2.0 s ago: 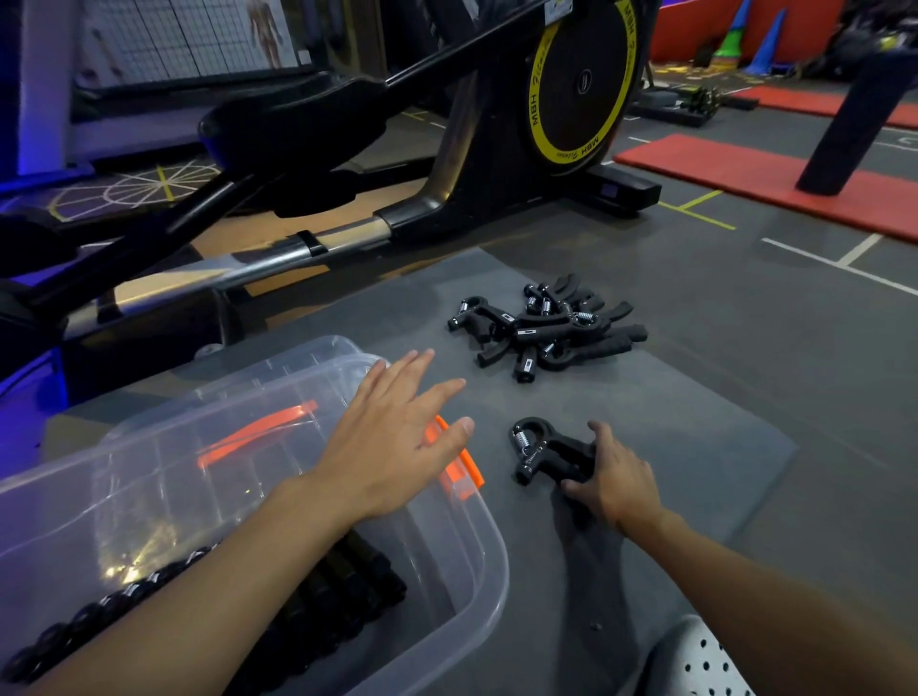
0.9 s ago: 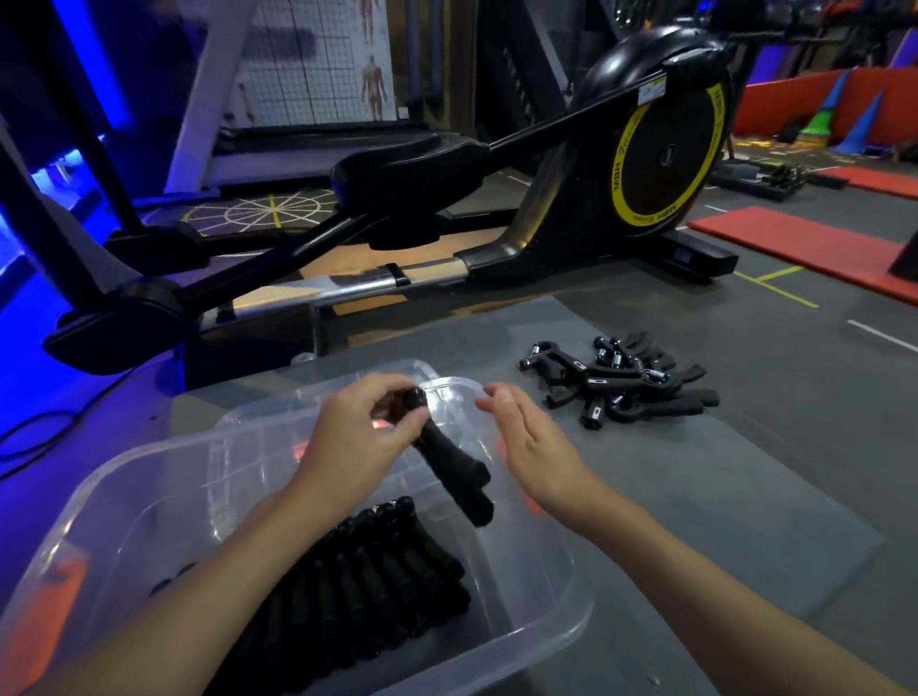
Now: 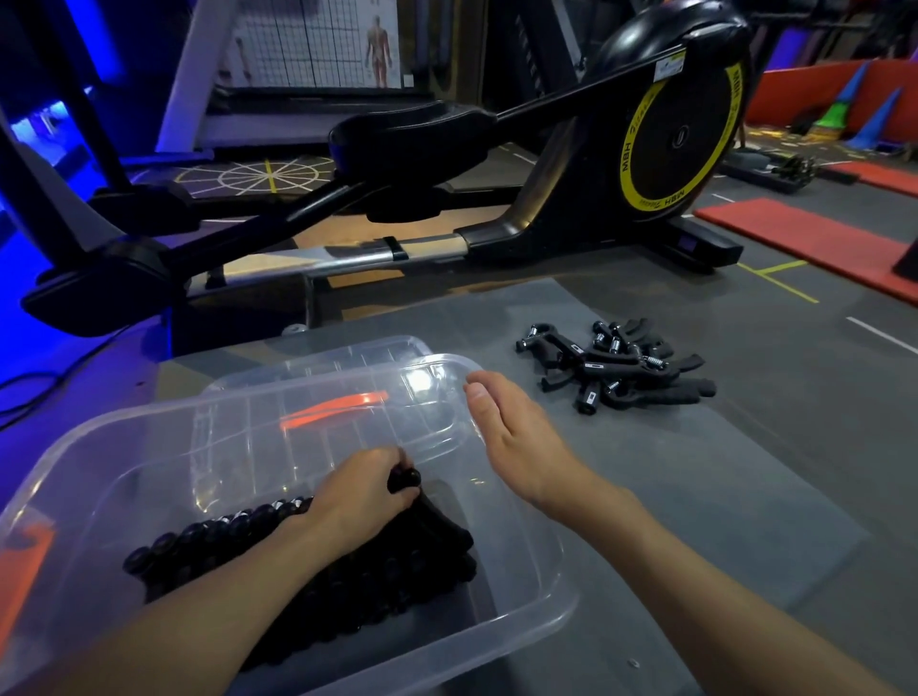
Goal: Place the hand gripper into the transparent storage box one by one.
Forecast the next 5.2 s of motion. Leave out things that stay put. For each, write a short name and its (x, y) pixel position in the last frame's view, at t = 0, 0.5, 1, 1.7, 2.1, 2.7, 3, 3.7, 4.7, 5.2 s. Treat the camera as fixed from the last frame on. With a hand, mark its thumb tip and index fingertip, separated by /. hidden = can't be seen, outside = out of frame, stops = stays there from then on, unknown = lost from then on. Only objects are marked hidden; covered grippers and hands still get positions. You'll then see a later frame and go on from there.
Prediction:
black hand gripper: (614, 366) (614, 366) (614, 366) (614, 375) (607, 377) (587, 386) (582, 402) (597, 516) (632, 514) (609, 414)
black hand gripper: (654, 395) (654, 395) (654, 395) (654, 395) (654, 395) (617, 416) (616, 425) (662, 563) (666, 578) (666, 578)
black hand gripper: (554, 349) (554, 349) (554, 349) (554, 349) (554, 349) (541, 343) (540, 352) hidden (570, 476) (570, 476)
black hand gripper: (590, 395) (590, 395) (590, 395) (590, 395) (590, 395) (570, 398) (557, 414) (574, 531) (596, 548) (596, 548)
left hand: (415, 486)/(411, 470) (436, 414)/(445, 411) (553, 329)/(543, 342) (565, 355)/(570, 305) (564, 355)/(562, 307) (562, 359)/(560, 320) (559, 361)/(553, 323) (591, 419)/(578, 407) (582, 417)/(571, 413) (578, 398)/(576, 395)
right hand: (473, 386)/(472, 408) (495, 370)/(476, 390) (597, 366)/(606, 372) (582, 334)/(616, 318) (578, 345)/(599, 326) (546, 343)/(572, 338) (544, 366)/(556, 373) (564, 469)/(570, 465) (645, 559)/(652, 495) (626, 458)/(617, 372)

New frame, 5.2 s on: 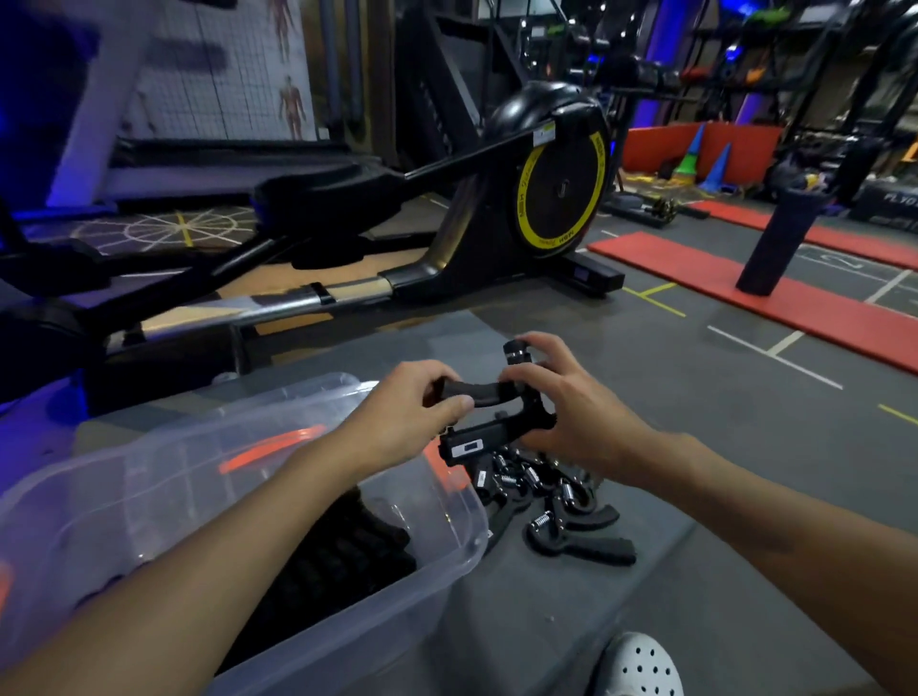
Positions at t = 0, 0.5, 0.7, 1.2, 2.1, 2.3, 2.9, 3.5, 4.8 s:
transparent storage box with orange latches: (251, 538) (251, 538) (251, 538) (251, 538) (251, 538) (251, 538) (251, 538) (251, 538) (254, 563)
black hand gripper: (495, 409) (365, 400) (343, 440) (348, 468) (370, 497) (374, 501) (382, 518) (390, 523) (342, 528)
left hand: (470, 399)/(469, 397) (361, 373)/(365, 385) (361, 393)/(357, 360) (366, 438)/(352, 435) (409, 504)/(377, 487) (414, 525)/(372, 484) (418, 539)/(374, 489) (423, 542)/(383, 485) (275, 453)/(284, 399)
right hand: (511, 440)/(498, 378) (421, 385)/(442, 347) (396, 422)/(402, 376) (404, 425)/(411, 398) (399, 429)/(409, 397) (398, 430)/(409, 397) (399, 434)/(409, 400) (401, 434)/(411, 399) (412, 465)/(421, 436)

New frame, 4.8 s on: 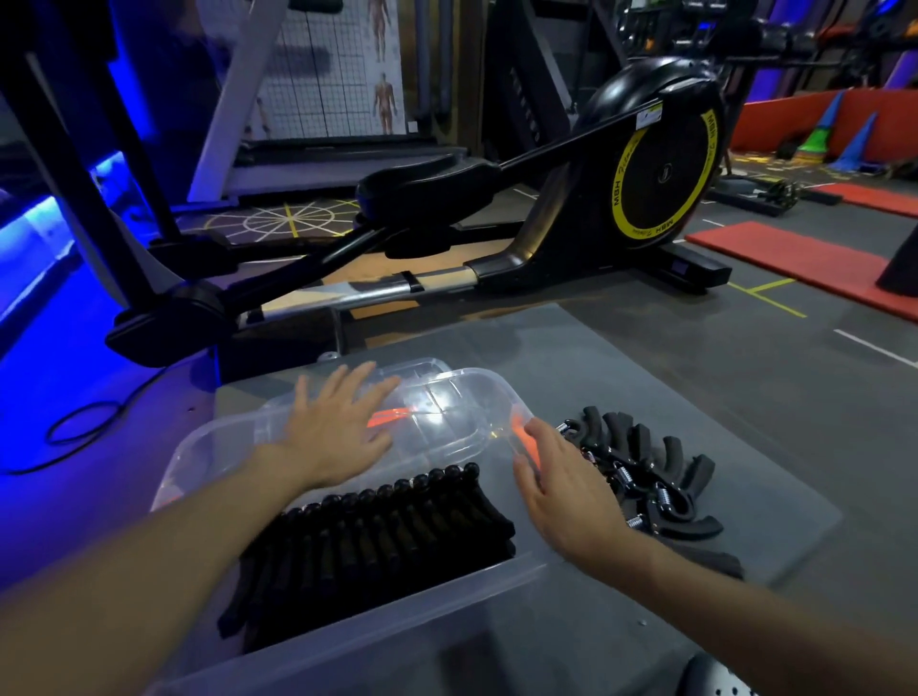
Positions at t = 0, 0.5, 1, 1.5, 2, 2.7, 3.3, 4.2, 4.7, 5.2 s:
transparent storage box with orange latches: (351, 524) (361, 547) (378, 571) (404, 566) (406, 565) (437, 548) (441, 491) stops
black hand gripper: (686, 540) (686, 540) (686, 540) (686, 540) (686, 540) (686, 540) (671, 537) (673, 515) (603, 419) (489, 439)
left hand: (388, 427)/(394, 378) (375, 455)/(382, 399) (368, 469)/(374, 413) (371, 460)/(376, 414) (384, 476)/(377, 431) (449, 445)/(431, 413) (621, 462)/(602, 438) (612, 457)/(597, 452) (601, 363)/(582, 364) (482, 403)/(487, 398)
right hand: (516, 450)/(523, 424) (528, 456)/(534, 416) (521, 479)/(573, 439) (523, 460)/(564, 416) (505, 451)/(541, 395) (555, 418)/(572, 392) (681, 531)/(693, 522) (670, 560)/(689, 508) (589, 464)/(616, 401) (526, 427)/(527, 404)

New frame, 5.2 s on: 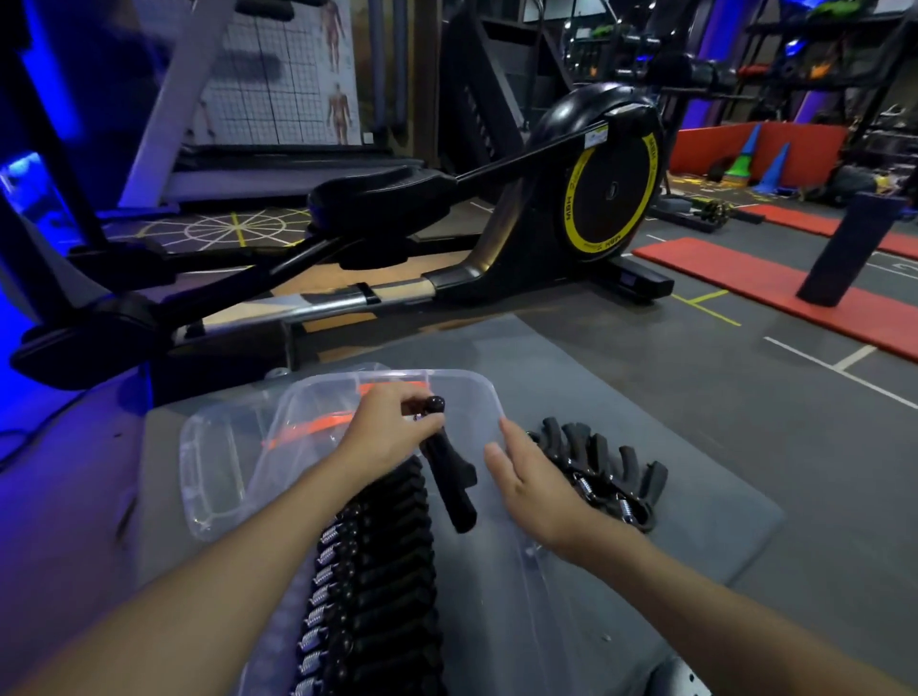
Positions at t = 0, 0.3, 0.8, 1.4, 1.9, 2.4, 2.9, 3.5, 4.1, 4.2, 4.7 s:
black hand gripper: (448, 462) (446, 487) (434, 511) (446, 532) stops
black hand gripper: (640, 491) (640, 491) (640, 491) (640, 491) (630, 493) (634, 492) (625, 413) (522, 385) (456, 482) (453, 496) (452, 518)
left hand: (440, 422)/(445, 416) (445, 458)/(450, 448) (427, 482)/(431, 470) (494, 411)/(502, 400) (578, 452)/(568, 453) (575, 453)/(567, 459) (577, 435)/(585, 398) (510, 384)/(521, 356) (461, 445)/(460, 431) (459, 458)/(457, 448) (455, 477)/(449, 468)
right hand: (486, 446)/(487, 421) (480, 456)/(496, 413) (476, 461)/(497, 415) (539, 438)/(533, 431) (610, 504)/(644, 502) (632, 507)/(649, 501) (632, 405)/(661, 392) (548, 341)/(553, 344) (492, 432)/(487, 407) stops

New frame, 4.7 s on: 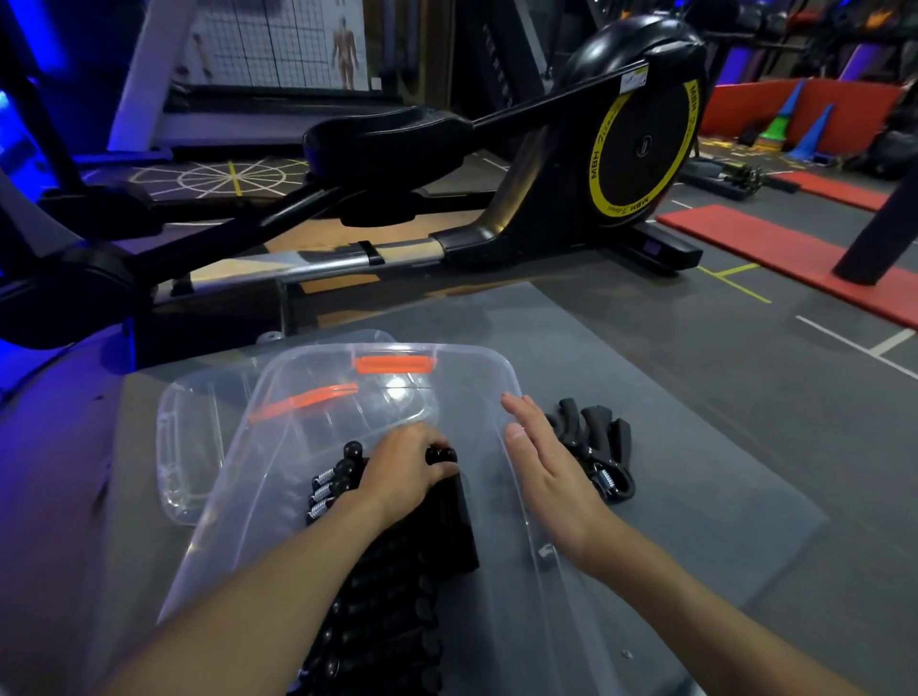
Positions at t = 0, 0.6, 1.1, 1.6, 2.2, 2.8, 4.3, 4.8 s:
black hand gripper: (458, 514) (474, 543) stops
black hand gripper: (614, 462) (614, 462) (611, 470) (625, 447) (559, 365) (462, 571) (445, 631) (438, 641)
left hand: (461, 466)/(455, 456) (515, 433)/(511, 409) (553, 460)/(540, 412) (556, 459)/(544, 416) (537, 403)/(558, 358) (467, 541)/(460, 523) (486, 575)/(472, 529) (568, 464)/(548, 396)
right hand: (510, 425)/(501, 391) (561, 418)/(545, 411) (588, 476)/(623, 473) (611, 456)/(637, 446) (589, 342)/(604, 328) (530, 472)/(519, 442) (577, 467)/(570, 445) (558, 516)/(581, 490)

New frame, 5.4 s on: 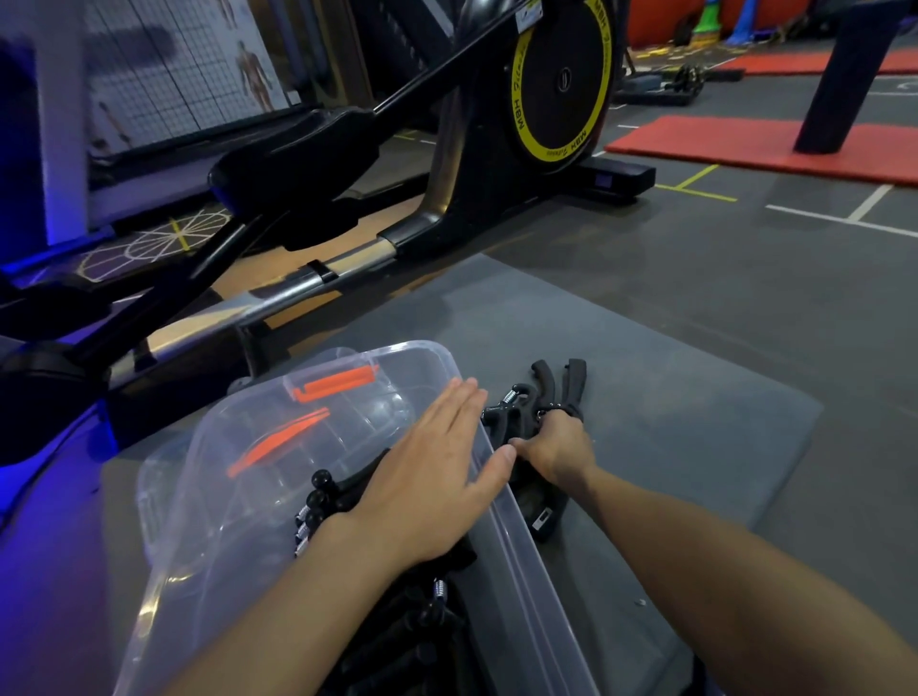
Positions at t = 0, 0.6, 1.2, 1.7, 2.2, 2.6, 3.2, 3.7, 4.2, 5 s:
black hand gripper: (514, 423) (545, 383) (471, 376) (391, 571) (466, 662) (478, 666) (484, 673) stops
black hand gripper: (545, 509) (545, 509) (545, 509) hidden hidden hidden hidden (555, 479) (555, 485) (586, 399)
left hand: (511, 442)/(486, 372) (496, 430)/(491, 391) (424, 336)/(414, 309) (392, 507)/(383, 487) (463, 612)/(441, 582) (462, 617)/(454, 582) (464, 510)/(455, 468) (527, 531)/(493, 442) (527, 531)/(496, 445) (497, 479)/(472, 409)
right hand: (510, 441)/(536, 444) (556, 406)/(567, 408) (504, 400)/(504, 396) (441, 495)/(435, 472) (442, 500)/(436, 461) (442, 501)/(435, 461) (512, 440)/(503, 422) (530, 509)/(566, 443) (523, 543)/(555, 452) (574, 478)/(593, 370)

